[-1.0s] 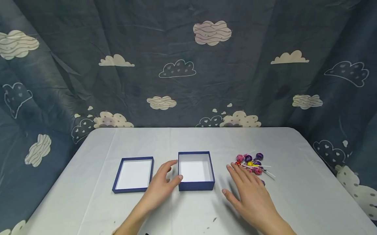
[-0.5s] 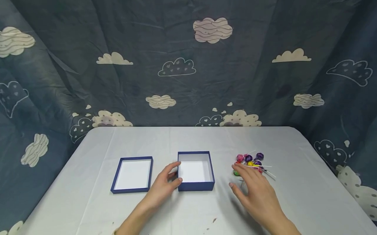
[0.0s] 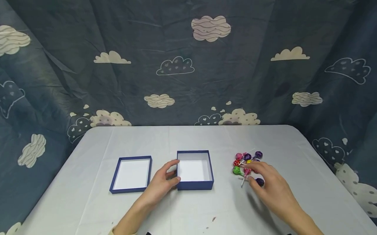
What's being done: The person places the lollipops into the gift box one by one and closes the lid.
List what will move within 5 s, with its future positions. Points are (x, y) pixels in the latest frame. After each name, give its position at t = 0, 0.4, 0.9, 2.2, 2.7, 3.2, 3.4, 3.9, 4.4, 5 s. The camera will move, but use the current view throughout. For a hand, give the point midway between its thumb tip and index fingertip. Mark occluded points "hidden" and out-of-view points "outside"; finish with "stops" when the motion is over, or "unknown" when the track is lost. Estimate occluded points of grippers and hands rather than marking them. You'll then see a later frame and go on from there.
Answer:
purple lollipop: (259, 182) (259, 182) (259, 182) (262, 178) (262, 173) (261, 166) (259, 166) (255, 164) (245, 161) (226, 161)
right hand: (251, 172) (260, 176) (262, 182) (264, 178) (263, 170) (263, 163) (261, 163) (257, 163) (246, 158) (228, 160)

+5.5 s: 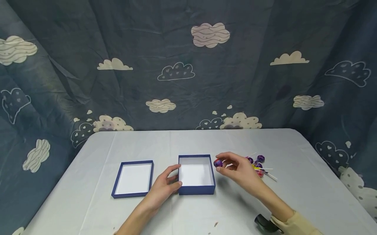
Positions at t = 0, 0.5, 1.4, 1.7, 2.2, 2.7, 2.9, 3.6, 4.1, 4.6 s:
purple lollipop: (219, 163) (209, 161) (194, 160) (191, 162) (186, 164) (185, 167) stops
right hand: (220, 162) (212, 160) (198, 159) (194, 162) (190, 164) (189, 168) (188, 168) (189, 169) (189, 169) (191, 167)

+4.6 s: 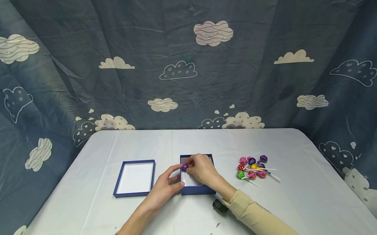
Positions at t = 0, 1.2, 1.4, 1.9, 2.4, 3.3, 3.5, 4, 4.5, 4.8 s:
right hand: (193, 166) (200, 163) (203, 163) (218, 162) (233, 164) (244, 172) (245, 174) stops

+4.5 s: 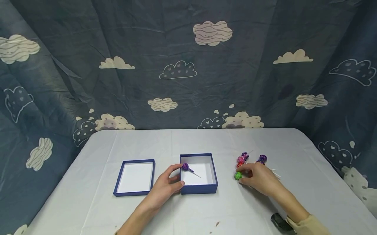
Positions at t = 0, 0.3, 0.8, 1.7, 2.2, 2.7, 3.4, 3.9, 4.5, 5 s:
green lollipop: (238, 176) (239, 175) (240, 166) (232, 161) (223, 158) (209, 156) (197, 157) (191, 163) (188, 167) (187, 170)
right hand: (242, 175) (242, 174) (245, 166) (235, 161) (227, 158) (214, 156) (201, 157) (196, 164) (194, 168) (193, 171)

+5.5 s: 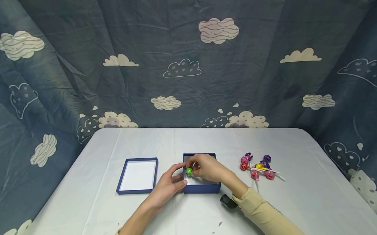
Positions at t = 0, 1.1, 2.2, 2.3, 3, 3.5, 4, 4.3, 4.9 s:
right hand: (195, 171) (194, 171) (214, 158) (218, 159) (240, 165) (255, 167) (259, 174) (257, 177) (254, 178)

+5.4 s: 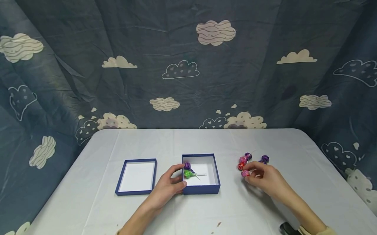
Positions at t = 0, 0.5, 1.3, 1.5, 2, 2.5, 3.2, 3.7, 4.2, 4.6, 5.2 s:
pink lollipop: (245, 174) (237, 168) (203, 174) stops
right hand: (249, 173) (241, 168) (225, 164) (224, 165) (220, 165) (219, 164) (237, 160) (244, 162) (246, 164) stops

